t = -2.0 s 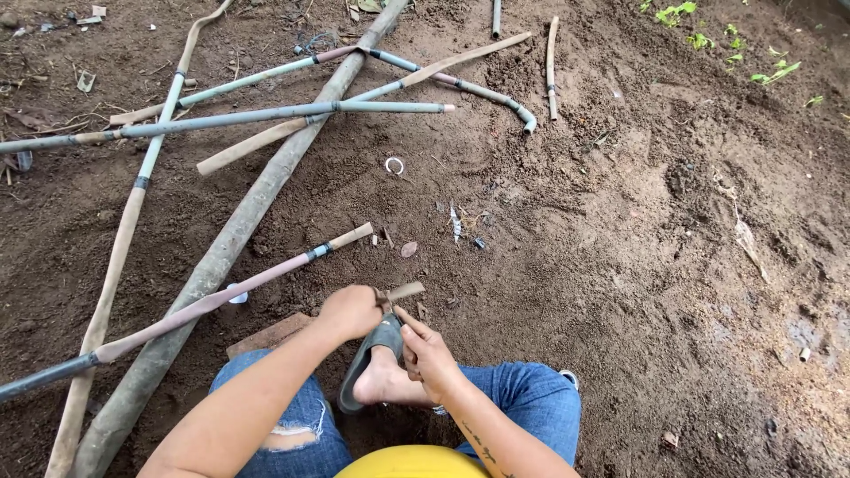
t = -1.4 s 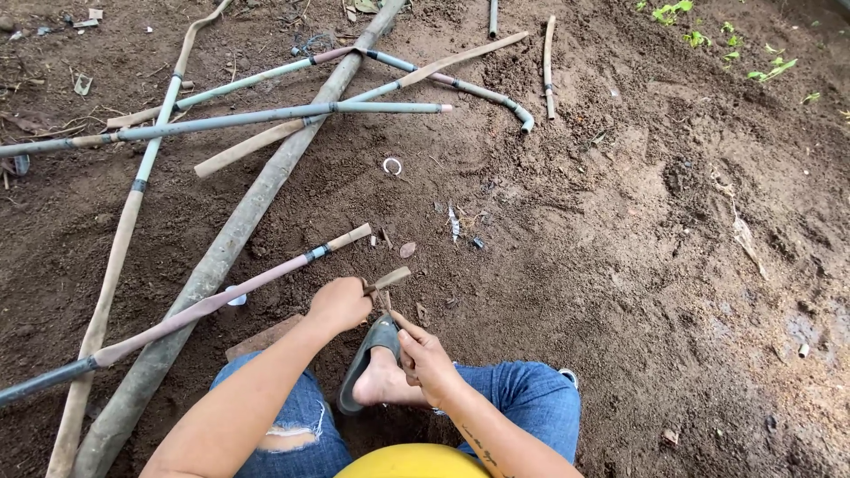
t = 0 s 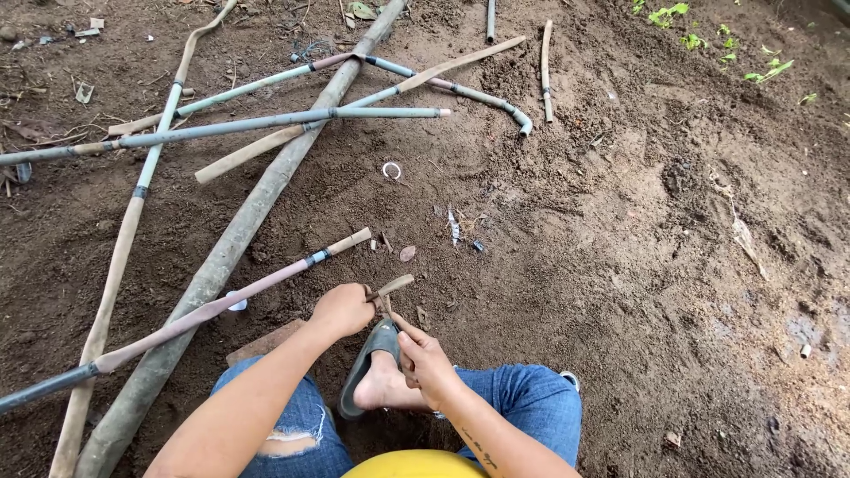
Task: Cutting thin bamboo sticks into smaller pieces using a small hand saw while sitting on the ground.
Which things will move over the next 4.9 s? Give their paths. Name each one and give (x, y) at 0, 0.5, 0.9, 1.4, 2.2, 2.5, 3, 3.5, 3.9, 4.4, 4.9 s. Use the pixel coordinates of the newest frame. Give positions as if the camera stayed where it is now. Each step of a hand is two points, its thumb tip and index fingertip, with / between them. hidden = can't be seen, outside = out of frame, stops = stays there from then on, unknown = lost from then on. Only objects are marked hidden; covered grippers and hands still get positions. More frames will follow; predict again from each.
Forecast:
short tan stick piece: (390, 287) (400, 299) (400, 299) (390, 285) (382, 282) (389, 288) (396, 294) (393, 290) (392, 288) (383, 281) (376, 276)

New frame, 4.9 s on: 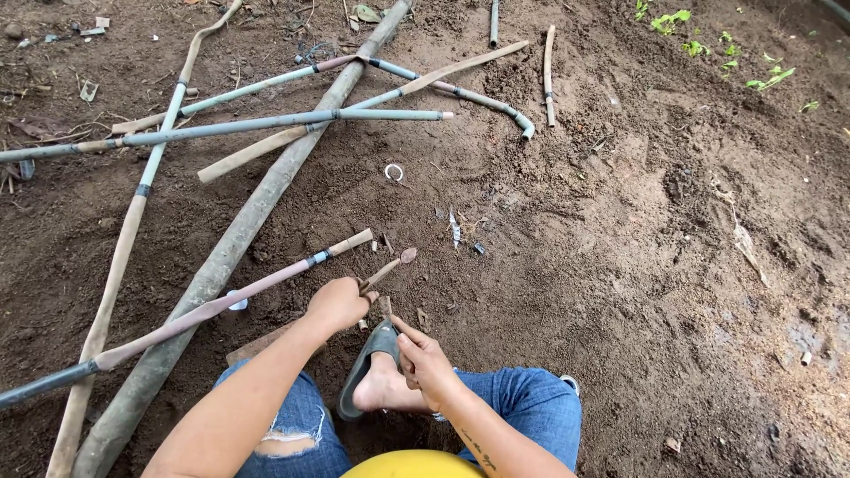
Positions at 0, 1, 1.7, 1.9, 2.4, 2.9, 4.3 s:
short tan stick piece: (379, 276) (391, 289) (396, 294) (381, 283) (389, 288) (400, 296) (383, 283)
left hand: (371, 296)/(356, 309) (375, 311)/(361, 313) (379, 318)/(365, 320) (372, 305)/(355, 308) (380, 312)/(363, 316) (384, 320)/(370, 324) (373, 300)/(359, 306)

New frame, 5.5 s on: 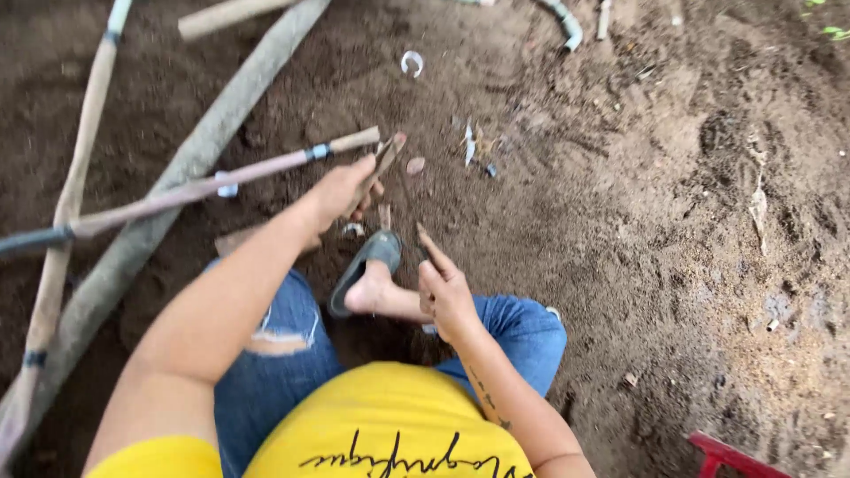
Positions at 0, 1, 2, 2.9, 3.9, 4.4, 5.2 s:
short tan stick piece: (381, 165) (370, 175) (371, 169) (365, 161) (360, 158) (368, 162) (372, 158)
thin hand saw blade: (409, 197) (406, 203) (406, 199) (393, 189) (374, 200) (366, 186) (372, 180)
left hand: (371, 157)/(378, 195) (362, 171)/(377, 188) (363, 168)/(373, 187) (351, 180)/(346, 175) (345, 179)/(340, 178) (347, 183)/(340, 188) (356, 179)/(343, 189)
right hand: (426, 263)/(425, 236) (431, 279)/(430, 249) (431, 277)/(429, 249) (427, 283)/(419, 260) (416, 291)/(408, 253) (412, 283)/(402, 242) (405, 274)/(400, 227)

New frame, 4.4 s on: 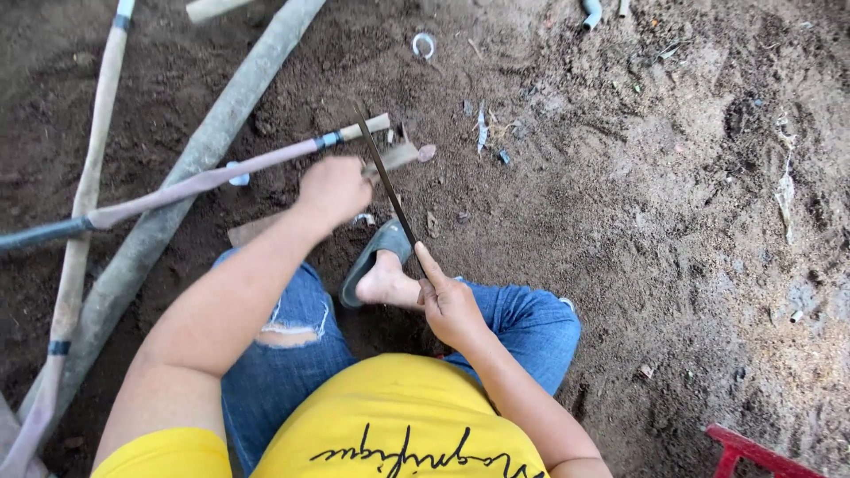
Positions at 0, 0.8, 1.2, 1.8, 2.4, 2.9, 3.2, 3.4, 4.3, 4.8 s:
short tan stick piece: (389, 161) (394, 157) (385, 152) (381, 147) (382, 147) (391, 166) (379, 149) (381, 149) (403, 175) (399, 177)
left hand: (367, 181)/(360, 186) (377, 177)/(362, 187) (365, 170)/(354, 181) (368, 167)/(356, 179) (366, 170)/(354, 182) (378, 180)/(356, 207) (362, 170)/(348, 185) (364, 172)/(351, 184) (385, 191)/(370, 211) (381, 198)/(370, 211)

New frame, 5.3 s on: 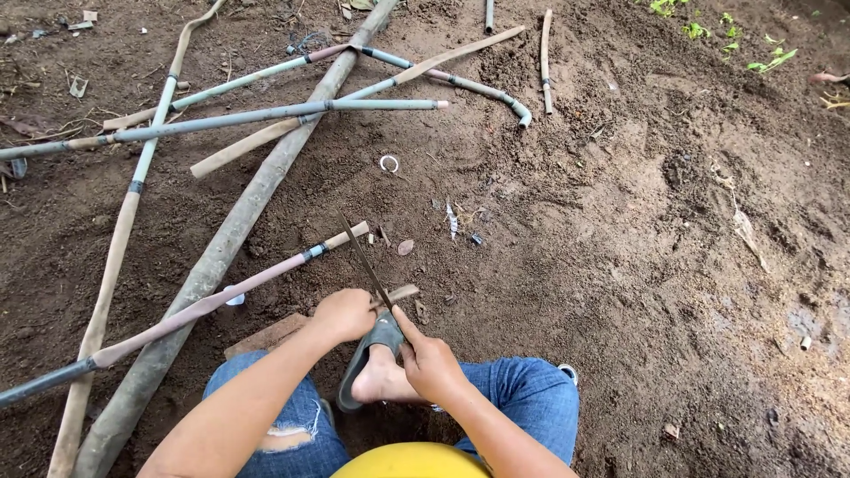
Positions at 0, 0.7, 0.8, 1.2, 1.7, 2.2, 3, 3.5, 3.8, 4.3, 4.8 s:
left hand: (370, 312)/(362, 323) (372, 316)/(364, 321) (372, 301)/(361, 315) (366, 304)/(358, 316) (371, 306)/(359, 314) (376, 322)/(369, 328) (376, 328)/(370, 335) (379, 324)/(370, 325) (375, 329)/(373, 336) (378, 321)/(365, 322) (373, 314)/(366, 317)

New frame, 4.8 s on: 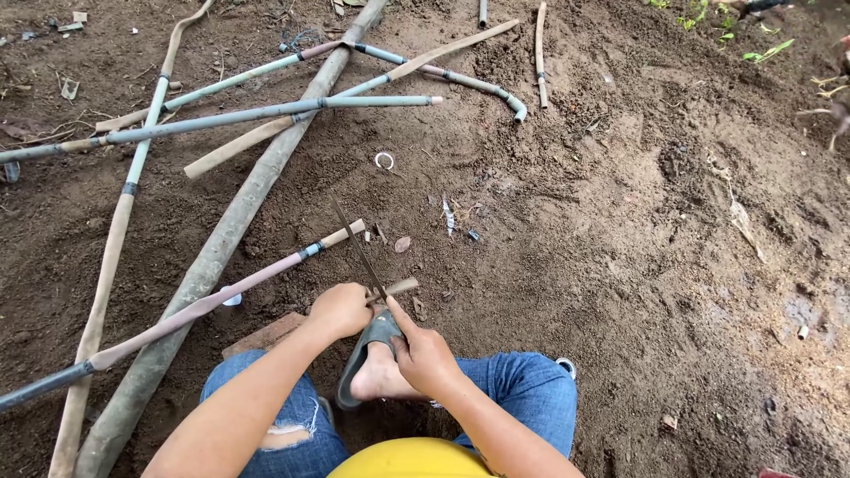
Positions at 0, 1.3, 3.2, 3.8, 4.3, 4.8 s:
short tan stick piece: (393, 289) (361, 260) hidden (153, 361) (137, 317) (244, 286)
thin hand saw blade: (364, 255) (354, 268) hidden (553, 330) (522, 330) (541, 333)
left hand: (370, 311)/(363, 314) (351, 288)/(343, 295) (146, 328)/(145, 321) (160, 387)/(157, 386) (139, 372)/(136, 374) (249, 309)/(251, 311)

